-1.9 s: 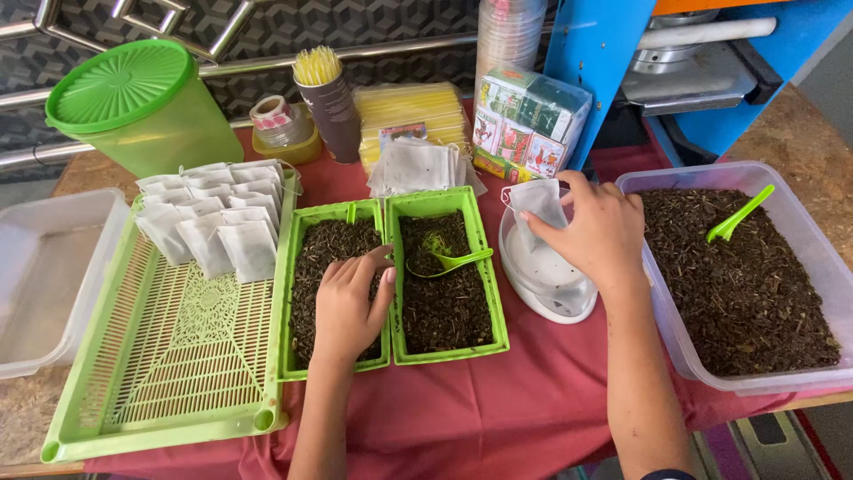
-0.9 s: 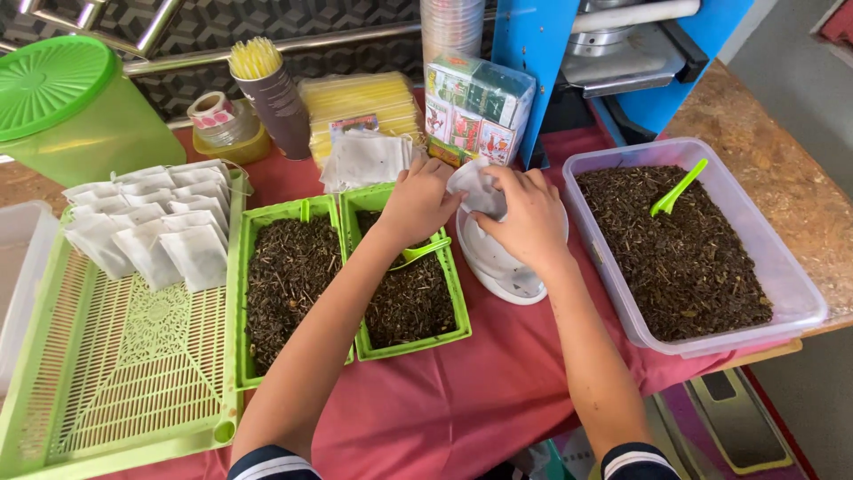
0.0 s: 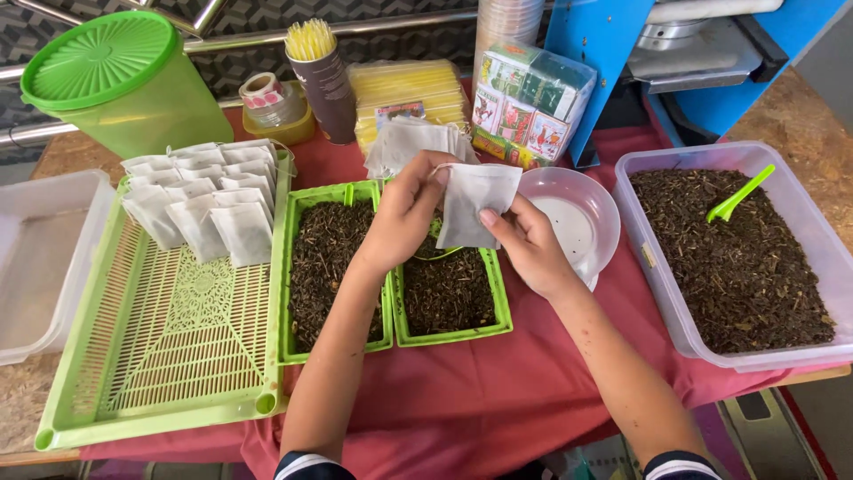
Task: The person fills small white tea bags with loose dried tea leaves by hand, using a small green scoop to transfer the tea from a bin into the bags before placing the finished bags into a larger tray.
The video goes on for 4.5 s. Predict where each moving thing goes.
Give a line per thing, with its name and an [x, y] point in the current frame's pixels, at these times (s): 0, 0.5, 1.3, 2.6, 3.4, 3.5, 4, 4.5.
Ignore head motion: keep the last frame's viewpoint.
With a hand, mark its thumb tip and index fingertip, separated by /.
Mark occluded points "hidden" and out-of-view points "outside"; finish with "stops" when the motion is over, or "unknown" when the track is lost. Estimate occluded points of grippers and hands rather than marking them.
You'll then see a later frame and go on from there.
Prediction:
white tea bag: [476, 204] [471, 204] [443, 210] [443, 208] [456, 218] [456, 217] [440, 197] [431, 208]
left hand: [444, 172]/[460, 161] [457, 230]/[437, 223] [447, 241]/[428, 246] [419, 215]/[420, 234] [443, 247]/[428, 246] [441, 246]/[427, 245] [439, 231]/[410, 244] [442, 240]/[416, 220]
right hand: [486, 215]/[476, 199] [473, 221]/[471, 199] [456, 236]/[453, 219] [454, 229]/[443, 220] [459, 231]/[449, 213] [460, 230]/[448, 213] [458, 234]/[448, 229] [454, 241]/[448, 239]

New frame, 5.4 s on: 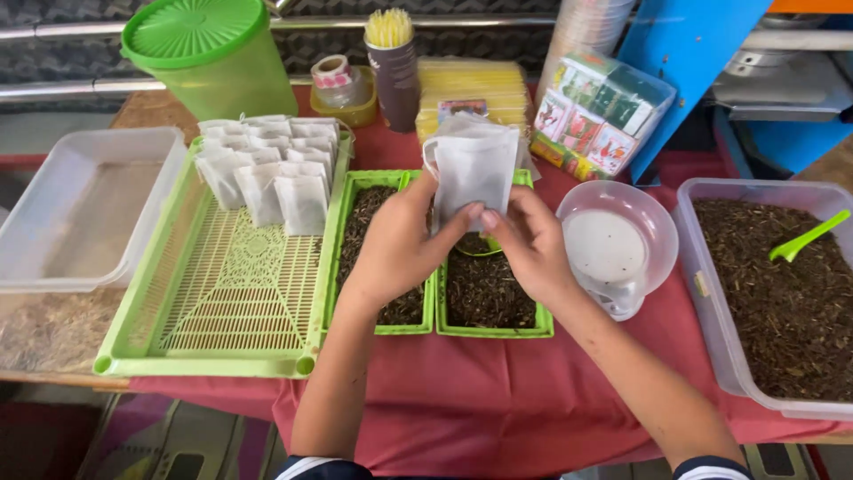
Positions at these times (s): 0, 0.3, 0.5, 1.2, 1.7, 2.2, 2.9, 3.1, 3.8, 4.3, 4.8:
white tea bag: [475, 176] [339, 181] [252, 183] [246, 201] [258, 204] [262, 204] [263, 206] [263, 206] [241, 209] [262, 205] [262, 205]
left hand: [480, 216]/[450, 200] [334, 218]/[303, 193] [251, 213]/[224, 195] [253, 216]/[232, 210] [259, 223]/[239, 214] [262, 225]/[247, 221] [264, 225]/[249, 225] [262, 226]/[247, 225] [250, 194]/[215, 184] [448, 193]/[445, 168] [453, 168]/[455, 161]
right hand: [488, 215]/[485, 202] [374, 195]/[369, 170] [274, 174]/[277, 162] [242, 174]/[252, 174] [260, 181]/[270, 181] [264, 181]/[273, 179] [262, 183]/[273, 180] [266, 184]/[275, 180] [371, 244]/[358, 228] [569, 179]/[555, 172] [477, 163]/[485, 146]

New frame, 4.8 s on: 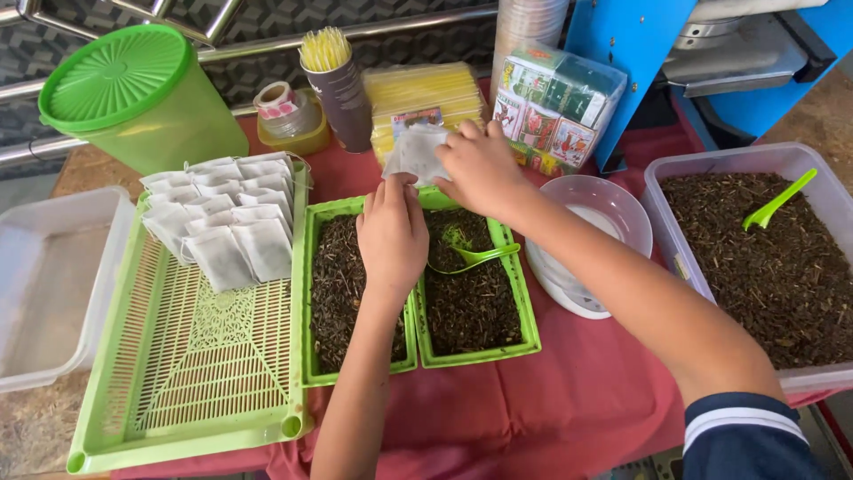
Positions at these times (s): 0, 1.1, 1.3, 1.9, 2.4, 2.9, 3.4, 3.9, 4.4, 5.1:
white tea bag: [418, 155] [411, 154] [420, 152] [423, 154] [399, 171] [434, 193] [449, 183] [451, 192] [447, 206] [443, 203]
left hand: [410, 195]/[411, 186] [413, 201]/[404, 187] [409, 187]/[395, 144] [398, 152]/[397, 148] [356, 145]/[373, 156] [409, 179]/[389, 155] [448, 213]/[442, 191] [440, 214]/[436, 216] [424, 218]/[421, 214] [422, 211]/[426, 198]
right hand: [436, 180]/[442, 160] [432, 166]/[436, 162] [437, 168]/[436, 161] [448, 181]/[452, 146] [444, 172]/[485, 130] [449, 191]/[446, 184] [471, 194]/[453, 180] [456, 213]/[455, 198] [458, 229]/[456, 219] [443, 229]/[473, 194]

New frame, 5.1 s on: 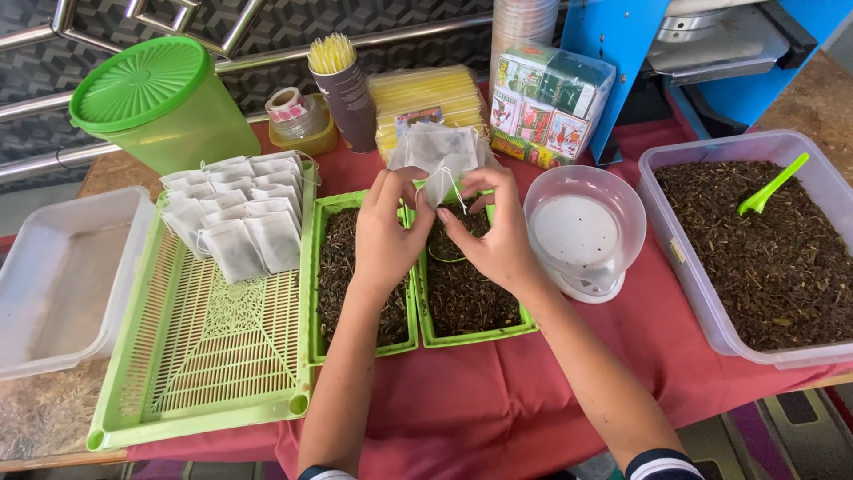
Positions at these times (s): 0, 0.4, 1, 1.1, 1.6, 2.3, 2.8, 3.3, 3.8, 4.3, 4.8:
white tea bag: [440, 184] [437, 191] [435, 186] [435, 188] [432, 198] [445, 209] [444, 212] [441, 210] [450, 207] [451, 211] [438, 225]
left hand: [421, 195]/[424, 181] [432, 209]/[424, 186] [430, 208]/[420, 188] [430, 208]/[423, 188] [418, 209]/[426, 194] [427, 211]/[431, 213] [425, 205]/[429, 176] [421, 196]/[425, 186] [444, 221]/[431, 219] [444, 215]/[433, 198] [432, 197]/[430, 210]
right hand: [442, 211]/[469, 177] [449, 204]/[447, 194] [451, 209]/[439, 195] [449, 209]/[441, 199] [440, 225]/[444, 218] [451, 220]/[455, 212] [462, 210]/[462, 181] [453, 210]/[447, 202] [464, 202]/[464, 183] [468, 194]/[467, 186] [451, 215]/[451, 200]

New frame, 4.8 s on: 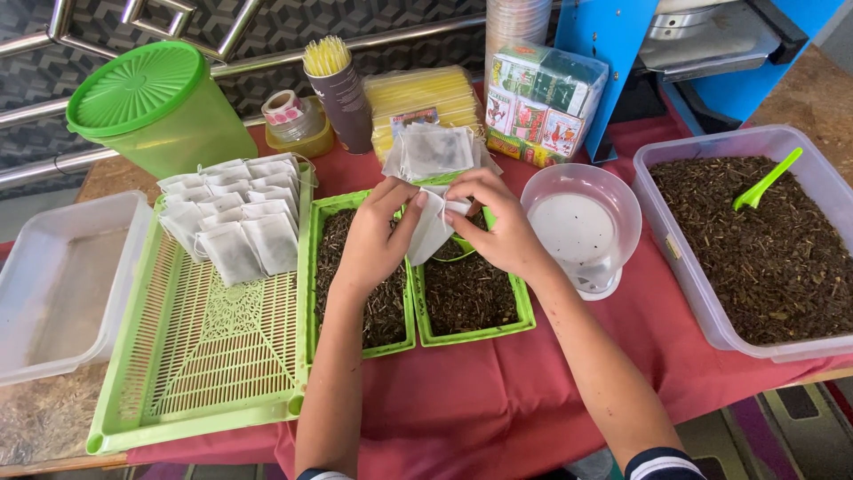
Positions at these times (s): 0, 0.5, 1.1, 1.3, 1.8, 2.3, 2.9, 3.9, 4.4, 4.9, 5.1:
white tea bag: [433, 224] [437, 219] [428, 233] [428, 231] [430, 222] [429, 217] [417, 216] [417, 206] [407, 197] [402, 193] [399, 192]
small green plastic scoop: [462, 245] [462, 245] [462, 245] [462, 245] [462, 245] [462, 245] [462, 245] [462, 245] [457, 244] [435, 232] [432, 237]
left hand: [426, 195]/[424, 208] [434, 208]/[443, 205] [435, 218]/[438, 215] [434, 217]/[437, 214] [433, 215]/[438, 211] [442, 221]/[437, 212] [411, 212]/[402, 212] [401, 193]/[408, 183] [386, 185]/[389, 168] [382, 184]/[383, 168] [378, 181]/[379, 167]
right hand: [445, 213]/[446, 199] [450, 212]/[449, 218] [438, 248]/[439, 228] [441, 249]/[443, 223] [442, 230]/[447, 218] [443, 233]/[451, 209] [435, 230]/[439, 223] [461, 200]/[455, 165] [480, 248]/[495, 246] [454, 223]/[459, 213] [449, 222]/[456, 215]

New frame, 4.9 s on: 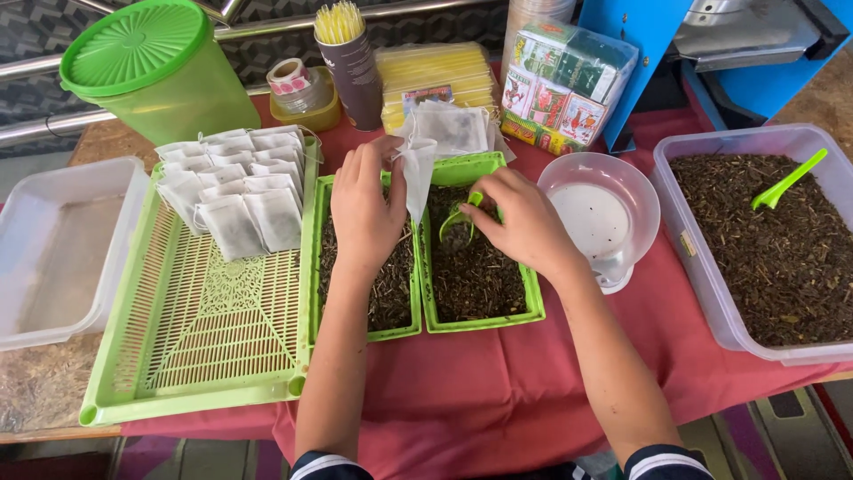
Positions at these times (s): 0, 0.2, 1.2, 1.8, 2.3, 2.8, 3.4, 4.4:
white tea bag: [417, 175] [414, 173] [416, 172] [413, 174] [404, 171] [411, 184] [419, 192] [408, 203]
small green plastic scoop: [461, 217] [459, 223] [459, 243] [467, 191] [457, 194] [447, 234] [460, 238] [477, 198]
left hand: [396, 164]/[399, 147] [392, 161]/[394, 145] [393, 160]/[396, 144] [391, 161]/[394, 146] [380, 164]/[394, 148] [388, 168]/[397, 143] [404, 183]/[416, 175] [395, 200]/[412, 185]
right hand: [468, 209]/[473, 199] [462, 208]/[470, 201] [446, 235]/[436, 220] [472, 195]/[474, 190] [468, 198]/[472, 192] [453, 212]/[453, 217] [460, 200]/[465, 223] [505, 163]/[492, 179]

